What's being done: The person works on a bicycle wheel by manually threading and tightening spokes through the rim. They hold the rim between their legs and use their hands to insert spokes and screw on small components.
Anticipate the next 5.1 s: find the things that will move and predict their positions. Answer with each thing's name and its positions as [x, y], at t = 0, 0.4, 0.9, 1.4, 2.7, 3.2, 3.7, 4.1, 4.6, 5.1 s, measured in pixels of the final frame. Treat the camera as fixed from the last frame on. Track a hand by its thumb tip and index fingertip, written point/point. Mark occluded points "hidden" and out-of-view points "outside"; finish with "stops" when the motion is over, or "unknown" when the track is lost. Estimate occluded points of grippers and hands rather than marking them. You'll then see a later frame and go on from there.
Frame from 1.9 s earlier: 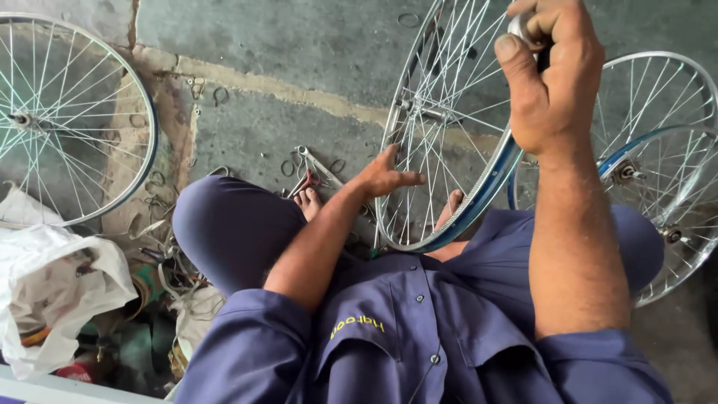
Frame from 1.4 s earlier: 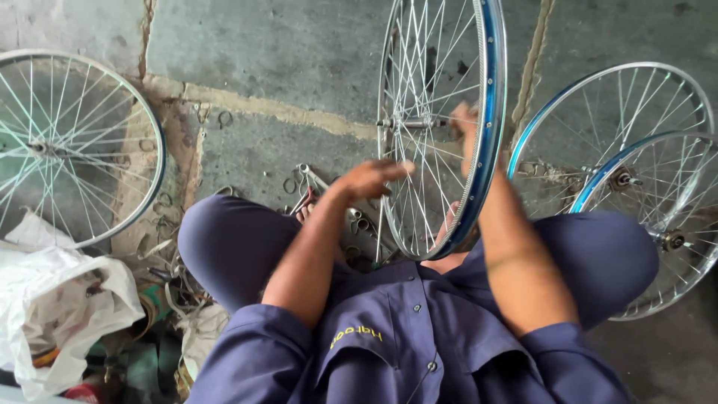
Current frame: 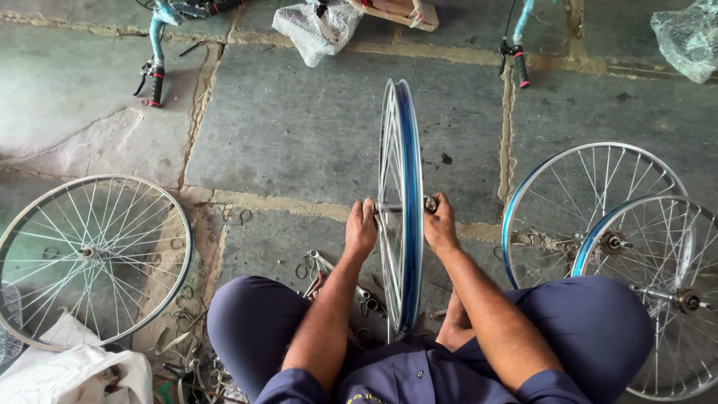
blue-rimmed spoked bicycle wheel: [401, 208] [398, 207] [398, 206] [424, 179] hidden hidden [597, 234] [639, 292] [604, 284] [604, 284]
blue-rimmed spoked bicycle wheel: [92, 255] [92, 255] [92, 255] [92, 255] [92, 255] [92, 255] [109, 233] [107, 234] [115, 190] [432, 224]
small round metal spoke wrench: [431, 203] [428, 203] [428, 205] hidden hidden hidden hidden hidden hidden outside
left hand: [368, 199]/[369, 215] [367, 199]/[369, 216] [367, 196]/[368, 211] [456, 251]/[442, 193] [222, 305]/[215, 313] [213, 310]/[187, 311] [204, 292]/[172, 287] [158, 283]/[139, 294] [79, 208]/[66, 204] [339, 199]/[314, 222]
right hand: [416, 201]/[426, 201] [413, 200]/[425, 202] [414, 202]/[423, 202] [414, 210]/[402, 210] unknown

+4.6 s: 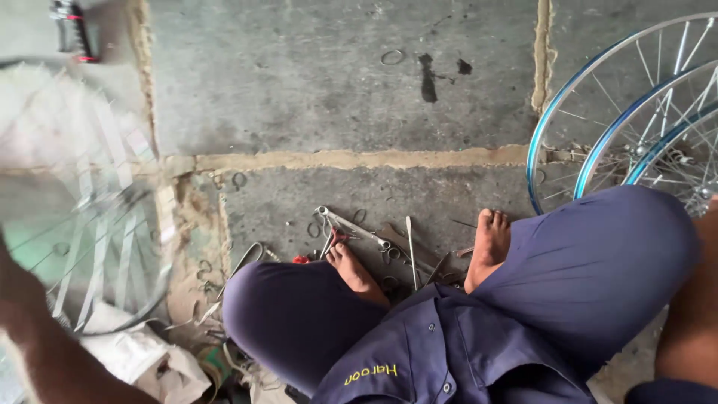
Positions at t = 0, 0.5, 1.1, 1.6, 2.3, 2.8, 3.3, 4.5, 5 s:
blue-rimmed spoked bicycle wheel: [73, 202] [446, 156] [451, 139] [484, 141] [409, 201] [427, 209] [421, 221] [428, 223] [434, 218]
small round metal spoke wrench: hidden outside [476, 65] [474, 60] [402, 135] [365, 245] [376, 248] [383, 256] [384, 253]
left hand: [51, 227]/[33, 227] [331, 145]/[309, 180] [374, 141]/[380, 140] [406, 203]/[393, 177] [292, 154]/[280, 125] [305, 153]/[303, 127] [315, 164]/[310, 140] [333, 159]/[327, 137] [335, 160]/[330, 137]

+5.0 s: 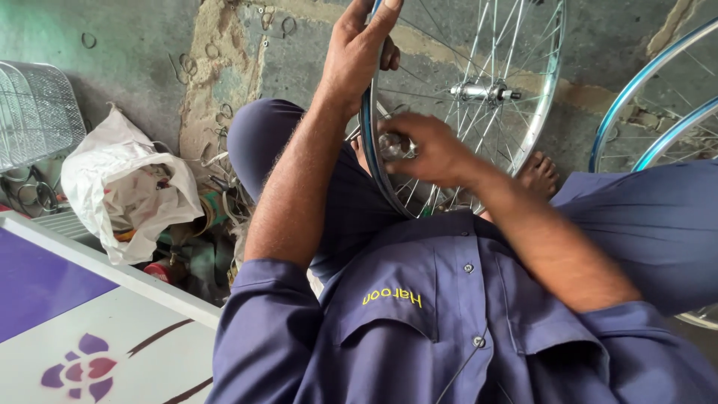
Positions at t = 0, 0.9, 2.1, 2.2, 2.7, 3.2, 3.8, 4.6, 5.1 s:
small round metal spoke wrench: [393, 146] [386, 141] [381, 126] [381, 127] [386, 137] [386, 136] [393, 139] stops
left hand: [390, 5]/outside [386, 5]/outside [378, 6]/[374, 19] [378, 5]/[374, 19] [384, 6]/[376, 16] stops
right hand: [383, 161]/[380, 137] [391, 157]/[390, 138] [381, 129]/[375, 121] [380, 128]/[373, 121] [387, 150]/[389, 130] [380, 150]/[384, 125] [379, 152]/[384, 130] [382, 156]/[381, 128] [385, 156]/[378, 126]

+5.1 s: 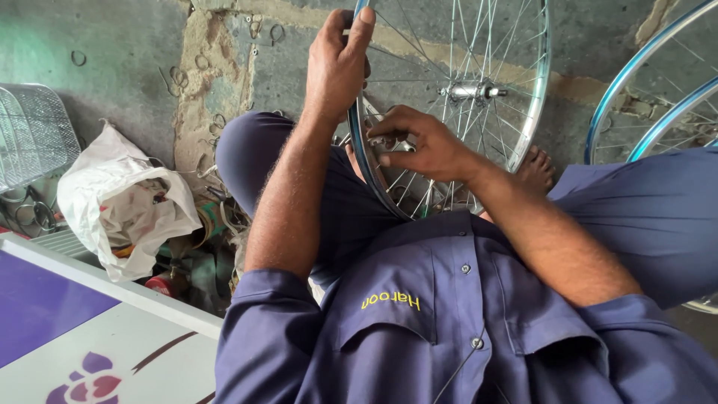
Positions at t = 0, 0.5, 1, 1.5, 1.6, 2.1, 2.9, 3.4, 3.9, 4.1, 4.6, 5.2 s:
small round metal spoke wrench: [385, 141] [388, 138] [375, 146] [388, 142] [393, 127] [381, 133] [384, 138] [376, 132] [381, 135] [377, 135] [376, 136] [367, 138]
left hand: [368, 13]/[365, 23] [368, 14]/[363, 24] [361, 3]/[351, 17] [371, 31]/[358, 1] [371, 40]/[357, 3] [376, 39]/[364, 14] [377, 43]/[362, 5] [378, 44]/[364, 4] [380, 44]/[364, 3] [380, 43]/[364, 2] [381, 43]/[363, 1] [368, 29]/[359, 12]
right hand: [379, 161]/[370, 131] [372, 154]/[374, 133] [372, 161]/[364, 137] [390, 161]/[388, 145] [392, 148]/[391, 132] [372, 144]/[375, 118] [378, 155]/[378, 126] [373, 151]/[380, 124] [375, 157]/[370, 126] [377, 152]/[377, 135] [375, 148]/[378, 128] [367, 153]/[362, 138]

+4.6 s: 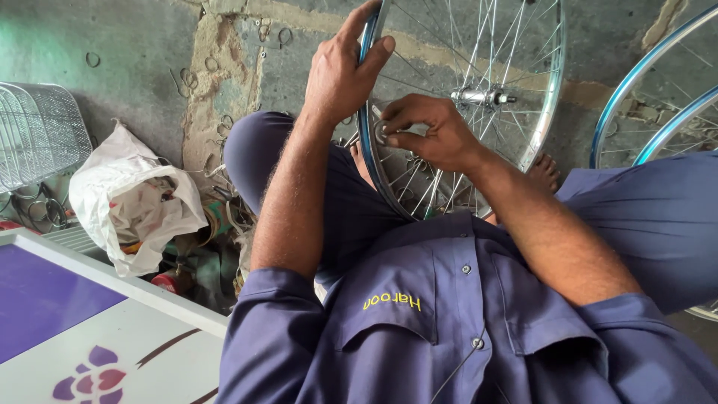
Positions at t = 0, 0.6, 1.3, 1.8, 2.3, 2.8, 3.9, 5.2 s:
blue-rimmed spoked bicycle wheel: [473, 98] [468, 97] [468, 100] [473, 96] [476, 97] [471, 98] [474, 99] [457, 95]
small round metal spoke wrench: [384, 132] [374, 135] [395, 123] [389, 125] [388, 129] [383, 131] [390, 129] [398, 154]
left hand: [390, 40]/outside [376, 26]/[368, 10] [371, 62]/[357, 25] [377, 47]/[363, 20] [385, 51]/[368, 23] [381, 53]/[366, 27] [381, 54]/[367, 26] [364, 37]/outside
right hand: [382, 145]/[385, 125] [374, 149]/[369, 135] [390, 136]/[392, 122] [377, 135]/[380, 114] [385, 141]/[385, 120] [382, 144]/[389, 124] [377, 144]/[385, 119] [392, 171]/[387, 156]

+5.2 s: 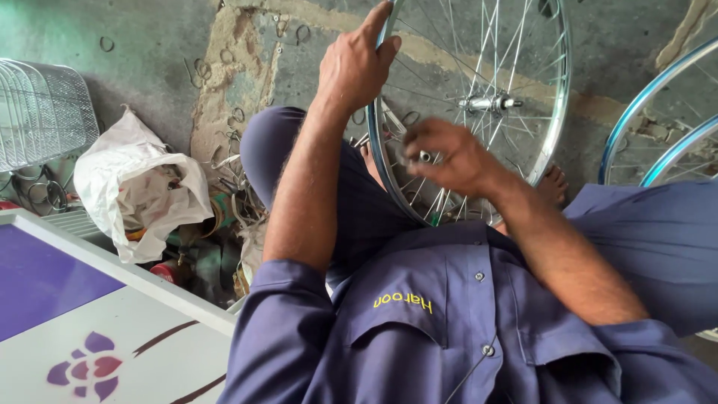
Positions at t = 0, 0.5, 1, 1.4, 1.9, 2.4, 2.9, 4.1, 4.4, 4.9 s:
blue-rimmed spoked bicycle wheel: [479, 103] [483, 100] [481, 104] [486, 105] [486, 107] [491, 104] [487, 104] [478, 107] [488, 100] [493, 99]
small round metal spoke wrench: [417, 155] [398, 139] [397, 146] [401, 146] [404, 149] [405, 143] [401, 144] [408, 144] [396, 125] [408, 132]
left hand: [394, 39]/[383, 2] [399, 41]/[386, 29] [399, 47]/[388, 17] [400, 47]/[391, 15] [403, 44]/[394, 10] [405, 44]/[397, 11] [405, 44]/[398, 10] [393, 44]/[382, 11] [401, 53]/[389, 15] [403, 51]/[391, 13]
right hand: [409, 171]/[407, 155] [397, 150]/[399, 133] [394, 161]/[394, 133] [397, 159]/[397, 139] [397, 159]/[398, 140] [399, 160]/[400, 133] [400, 155]/[404, 137] [406, 157]/[407, 142] [399, 130]/[397, 122] [397, 144]/[400, 122]

